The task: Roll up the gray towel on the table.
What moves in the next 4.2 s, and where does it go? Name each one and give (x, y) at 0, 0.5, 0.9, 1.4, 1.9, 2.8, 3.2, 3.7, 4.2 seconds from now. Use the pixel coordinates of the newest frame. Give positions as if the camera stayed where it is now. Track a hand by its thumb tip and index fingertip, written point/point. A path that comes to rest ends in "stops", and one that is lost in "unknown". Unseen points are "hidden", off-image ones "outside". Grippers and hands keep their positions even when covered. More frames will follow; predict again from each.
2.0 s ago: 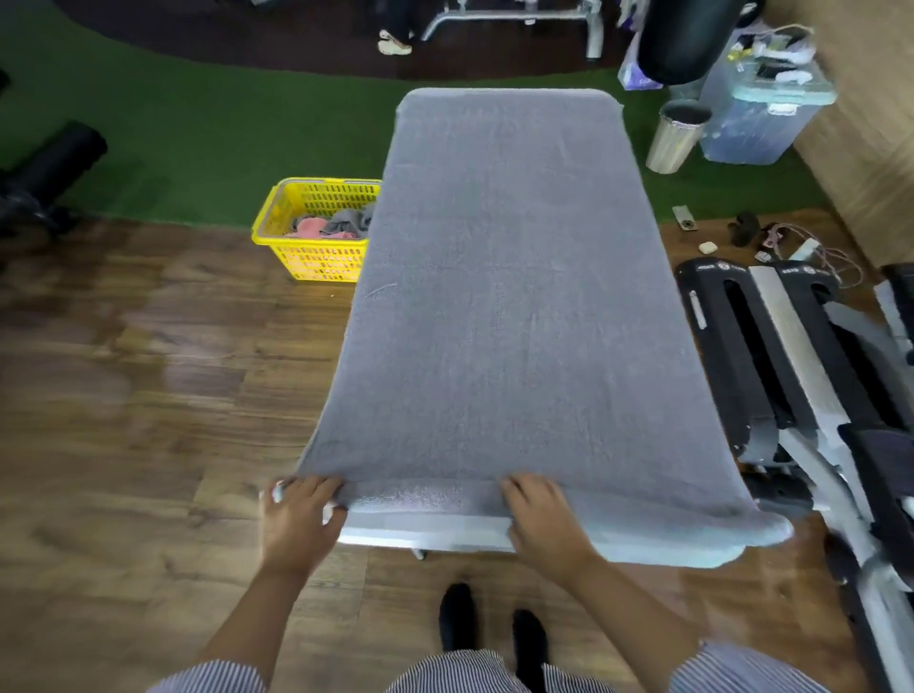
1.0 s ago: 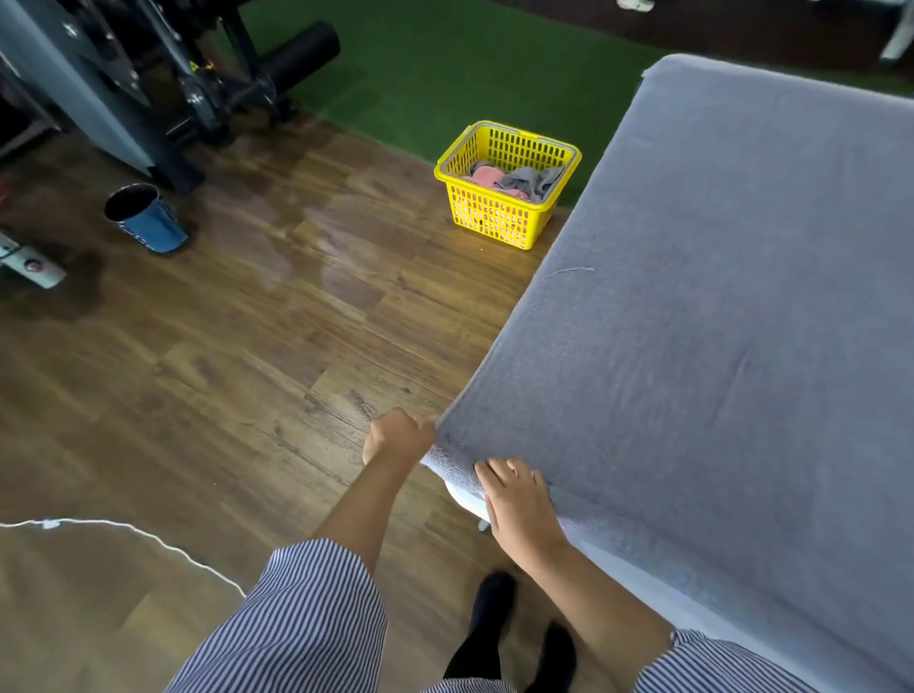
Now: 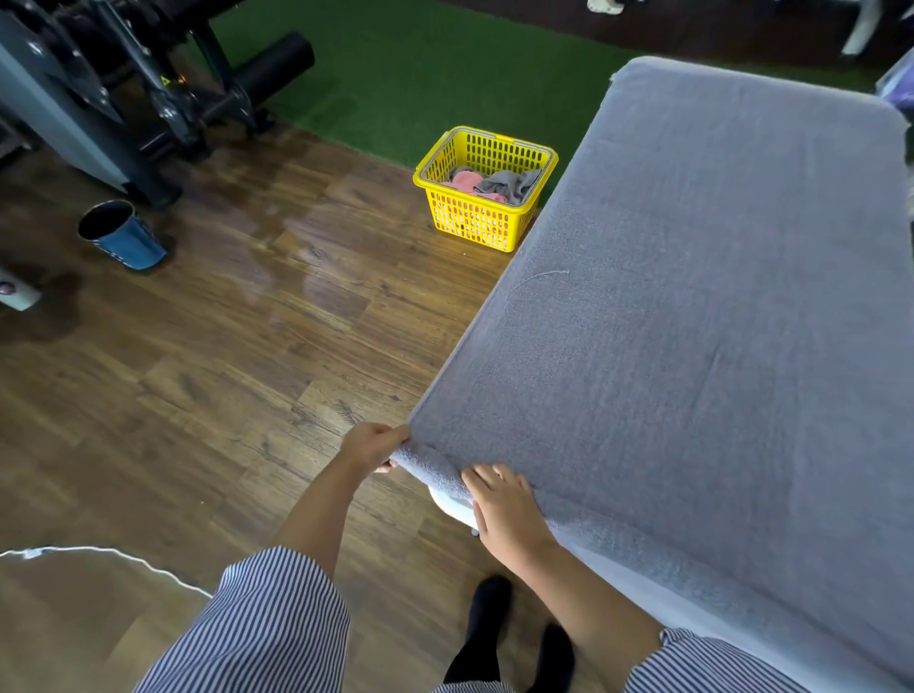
gray towel: (700, 336) (698, 337) (700, 344) (701, 340) (710, 341) (744, 334) (742, 338) (735, 339) (734, 344)
left hand: (408, 431)/(405, 447) (415, 442)/(397, 448) (413, 443)/(404, 450) (453, 489)/(456, 469) (422, 487)/(459, 451) (465, 461)/(478, 441) (451, 466)/(479, 444) (486, 462)/(484, 441) (467, 451)/(493, 436)
right hand: (475, 522)/(462, 488) (472, 498)/(470, 484) (478, 486)/(472, 484) (472, 492)/(481, 478) (792, 656)/(764, 572) outside outside outside/(903, 649) outside/(913, 656)

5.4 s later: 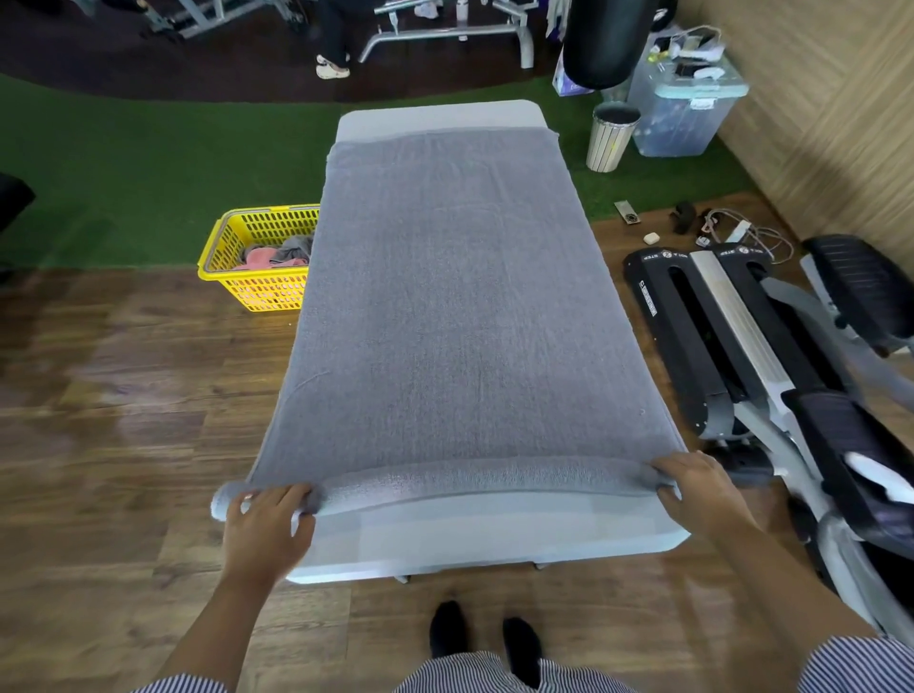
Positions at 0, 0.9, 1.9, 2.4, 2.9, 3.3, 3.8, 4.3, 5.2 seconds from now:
gray towel: (460, 317) (458, 327) (463, 331) (460, 341) (457, 338) (459, 341) (460, 354) (460, 353) (459, 363)
left hand: (300, 516)/(303, 507) (306, 507)/(309, 490) (322, 511)/(321, 493) (306, 513)/(303, 496) (301, 517)/(304, 509) (309, 514)/(307, 491) (297, 518)/(299, 505) (305, 514)/(309, 514) (309, 514)/(313, 496)
right hand: (667, 489)/(655, 471) (668, 496)/(655, 473) (663, 485)/(648, 466) (665, 485)/(652, 464) (665, 483)/(653, 463) (662, 482)/(648, 458) (665, 489)/(650, 474) (659, 495)/(656, 491) (659, 482)/(644, 458)

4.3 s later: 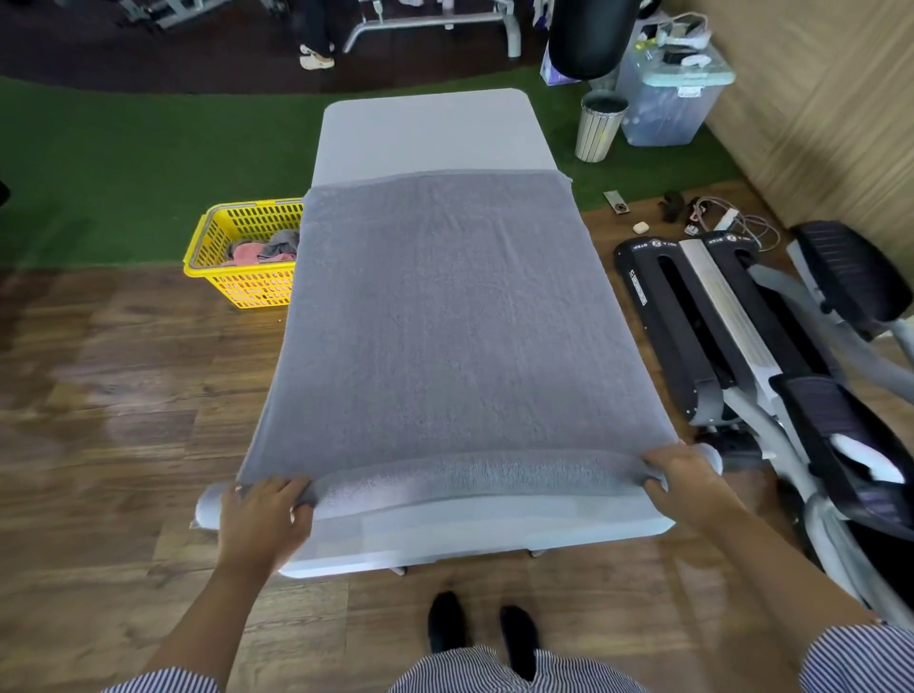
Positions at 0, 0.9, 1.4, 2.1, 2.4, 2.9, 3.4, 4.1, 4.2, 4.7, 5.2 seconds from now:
gray towel: (451, 343) (450, 354) (450, 351) (452, 364) (450, 361) (453, 378) (454, 372) (455, 383) (456, 400) (455, 392) (456, 400)
left hand: (298, 508)/(302, 508) (302, 507)/(307, 490) (313, 507)/(316, 494) (312, 512)/(315, 501) (310, 490)/(313, 469) (312, 498)/(317, 482) (332, 507)/(335, 488) (314, 522)/(323, 491) (307, 518)/(320, 494) (323, 522)/(322, 492) (324, 522)/(315, 480)
right hand: (651, 479)/(648, 475) (651, 467)/(635, 443) (650, 473)/(638, 453) (646, 477)/(631, 465) (650, 457)/(632, 433) (643, 468)/(635, 455) (636, 471)/(623, 449) (638, 468)/(632, 452) (639, 467)/(642, 466) (639, 482)/(627, 453) (638, 482)/(627, 443)

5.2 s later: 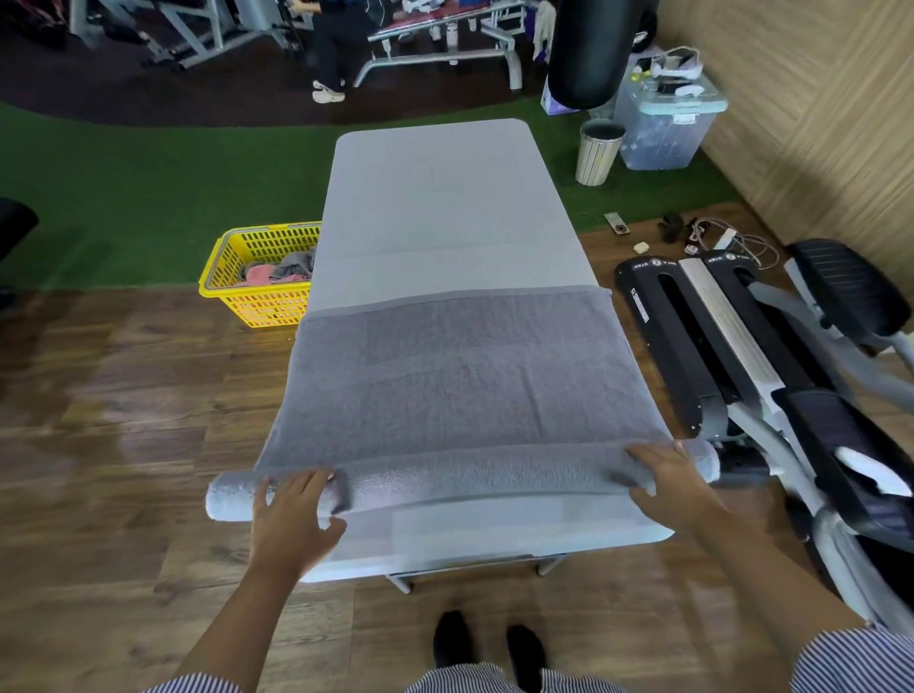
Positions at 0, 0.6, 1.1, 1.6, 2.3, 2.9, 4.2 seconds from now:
gray towel: (461, 409) (462, 423) (462, 427) (462, 437) (468, 437) (517, 424) (478, 440)
left hand: (334, 526)/(327, 486) (349, 545)/(357, 490) (344, 510)/(340, 481) (331, 522)/(337, 503) (514, 512)/(488, 474) (710, 502)/(665, 467) (398, 518)/(384, 493)
right hand: (639, 488)/(628, 450) (633, 482)/(612, 451) (634, 475)/(619, 445) (640, 490)/(622, 464) (673, 474)/(656, 453) (694, 460)/(702, 470) (698, 510)/(688, 466)

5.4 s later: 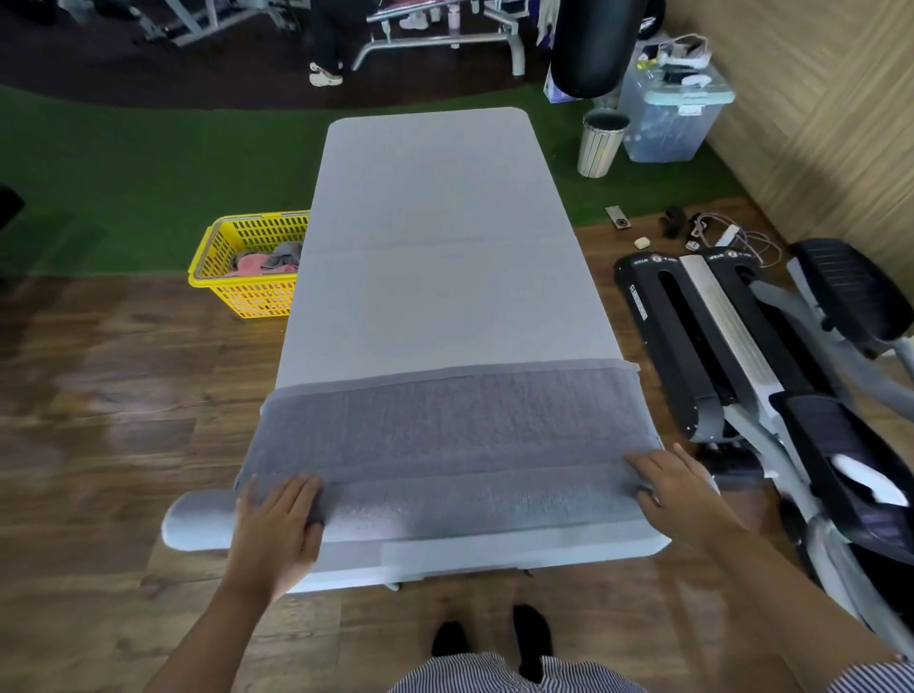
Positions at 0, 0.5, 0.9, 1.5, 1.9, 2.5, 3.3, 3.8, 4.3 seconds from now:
gray towel: (451, 460) (451, 470) (448, 459) (448, 475) (447, 472) (449, 461) (463, 460) (456, 463) (451, 439)
left hand: (309, 522)/(311, 495) (341, 532)/(342, 509) (363, 517)/(364, 475) (361, 504)/(360, 482) (354, 506)/(356, 480) (331, 480)/(330, 470) (172, 496)/(167, 513) (310, 471)/(310, 455) (329, 448)/(329, 432)
right hand: (641, 486)/(627, 460) (628, 493)/(624, 481) (607, 473)/(595, 442) (619, 478)/(602, 461) (603, 471)/(590, 439) (552, 507)/(554, 454) (499, 502)/(484, 458) (561, 501)/(530, 441) (584, 449)/(571, 415)

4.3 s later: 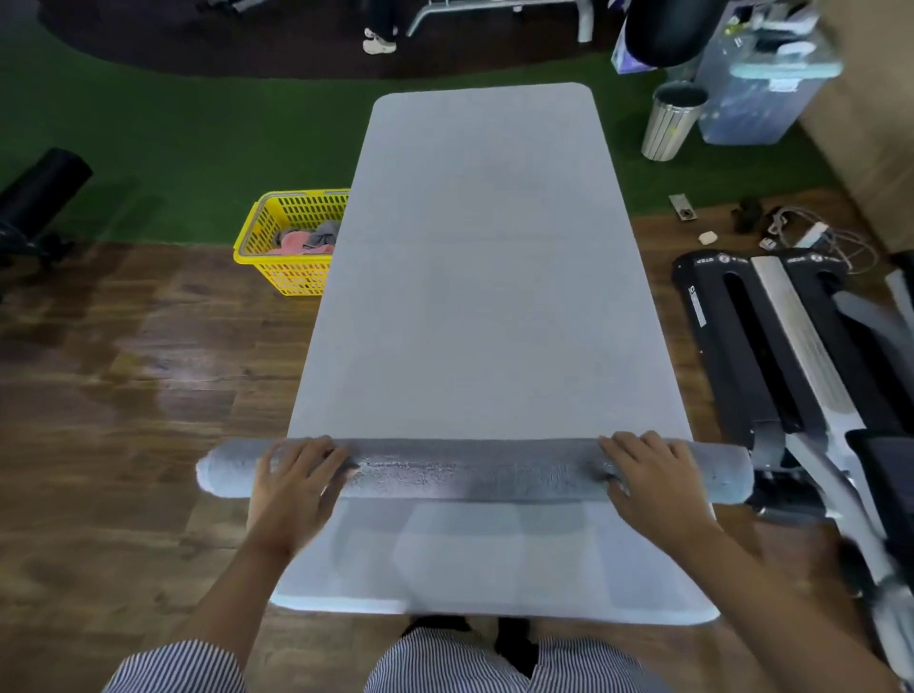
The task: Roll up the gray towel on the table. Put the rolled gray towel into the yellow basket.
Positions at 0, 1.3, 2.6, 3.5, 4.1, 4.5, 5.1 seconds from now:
gray towel: (476, 469) (409, 458) (235, 480) (145, 353) (168, 244) (184, 200) (291, 231)
left hand: (345, 468)/(348, 448) (369, 433)/(422, 377) (201, 529)/(174, 461) (109, 380)/(112, 325) (140, 260)/(151, 219) (160, 210)/(174, 177) (276, 244)/(280, 217)
right hand: (624, 495)/(614, 454) (426, 406)/(411, 397) (277, 491)/(228, 433) (172, 373)/(164, 318) (180, 271)/(202, 231) (188, 223)/(216, 196) (303, 249)/(307, 219)

